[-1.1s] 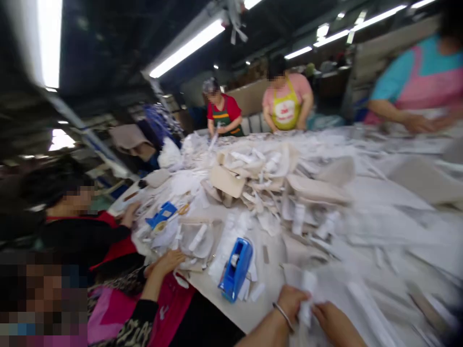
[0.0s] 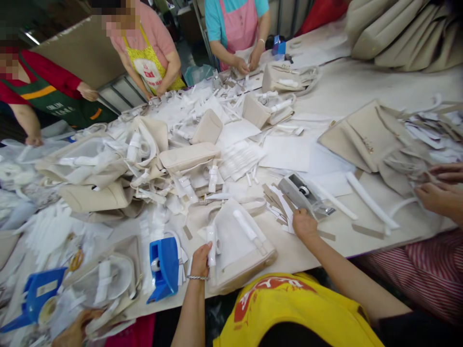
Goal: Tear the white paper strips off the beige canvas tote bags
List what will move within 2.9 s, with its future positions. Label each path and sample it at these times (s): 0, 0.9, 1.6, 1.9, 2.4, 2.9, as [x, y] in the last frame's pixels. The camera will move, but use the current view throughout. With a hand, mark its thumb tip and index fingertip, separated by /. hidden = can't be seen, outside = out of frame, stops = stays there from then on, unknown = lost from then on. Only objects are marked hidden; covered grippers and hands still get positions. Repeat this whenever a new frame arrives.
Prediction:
beige tote bag with white-wrapped handles: [239, 246] [232, 254] [233, 245] stops
right hand: [299, 215]/[298, 216] [235, 245]/[229, 245] [229, 244]/[230, 241] [234, 240]/[232, 239] [225, 244]/[223, 246] [215, 246]/[214, 248]

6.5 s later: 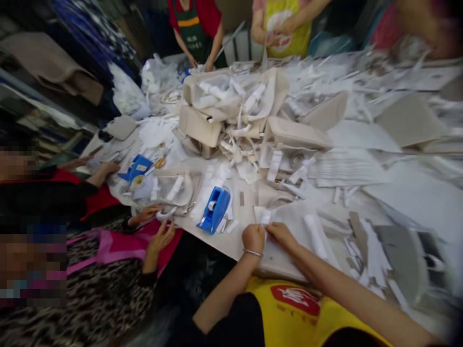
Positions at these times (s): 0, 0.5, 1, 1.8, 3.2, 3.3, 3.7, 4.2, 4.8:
left hand: [258, 227]/[259, 232] [263, 233]/[262, 232] [267, 237]/[263, 228] [265, 229]/[260, 235] [269, 227]/[260, 231] [269, 227]/[260, 231] [268, 227]/[258, 231] [268, 230]/[260, 233] [267, 232]/[262, 237]
right hand: [263, 225]/[265, 232] [265, 229]/[268, 233] [263, 227]/[269, 234] [263, 227]/[266, 233] [453, 289]/[461, 294] outside outside [398, 310]/[393, 300] [267, 229]/[270, 233]

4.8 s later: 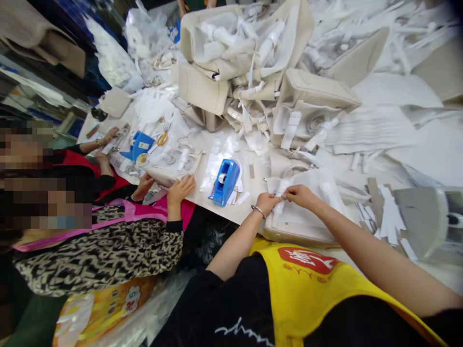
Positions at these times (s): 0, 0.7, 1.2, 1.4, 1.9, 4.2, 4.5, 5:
beige tote bag with white-wrapped handles: [304, 207] [304, 205] [305, 203] [305, 201] [306, 201] [318, 177] [316, 211] [300, 216]
left hand: [283, 199]/[278, 205] [284, 201]/[279, 204] [283, 198]/[278, 202] [281, 194]/[276, 200] [274, 192]/[273, 197] unknown
right hand: [283, 197]/[286, 201] [284, 199]/[291, 203] [281, 195]/[292, 202] [280, 192]/[289, 198] [285, 196]/[290, 199] [360, 181]/[349, 175] [359, 159]/[349, 162] [337, 185]/[333, 184]

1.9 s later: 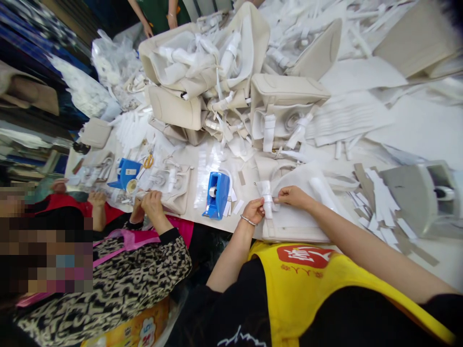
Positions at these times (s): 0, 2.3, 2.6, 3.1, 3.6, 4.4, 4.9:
beige tote bag with white-wrapped handles: [297, 202] [303, 177] [308, 212] [294, 218] [294, 214] [297, 213] [306, 218]
right hand: [276, 200]/[281, 202] [344, 173]/[333, 168] [337, 154]/[329, 157] [321, 183]/[319, 182] [323, 198]/[327, 203] [350, 166]/[348, 172] [353, 228]/[365, 227]

